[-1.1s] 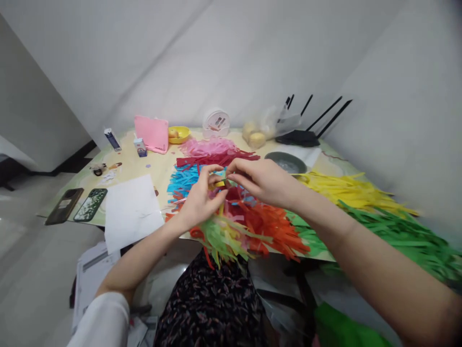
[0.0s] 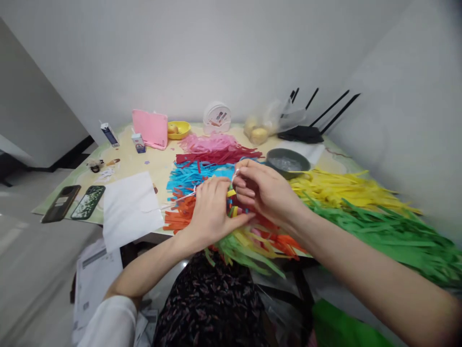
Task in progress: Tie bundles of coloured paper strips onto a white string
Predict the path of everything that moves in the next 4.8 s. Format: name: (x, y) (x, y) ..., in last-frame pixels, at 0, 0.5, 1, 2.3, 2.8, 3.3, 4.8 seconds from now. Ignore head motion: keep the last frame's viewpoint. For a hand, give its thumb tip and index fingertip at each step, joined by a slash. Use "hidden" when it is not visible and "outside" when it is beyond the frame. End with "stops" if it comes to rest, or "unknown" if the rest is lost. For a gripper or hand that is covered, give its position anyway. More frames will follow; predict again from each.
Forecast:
multicoloured paper strip bundle: (242, 241) (221, 250) (217, 253) (178, 305) (117, 263) (137, 279) (312, 329)
white string: (235, 177) (234, 207) (231, 194) (318, 292) (284, 294) (288, 307) outside
left hand: (245, 210)/(237, 187) (213, 211)/(228, 214) (222, 219)/(239, 228) (180, 290)/(185, 285) (115, 238)/(111, 234) (147, 260)/(163, 244) (332, 288)/(321, 282)
right hand: (233, 170)/(240, 173) (241, 211)/(260, 215) (228, 179)/(248, 193) unknown

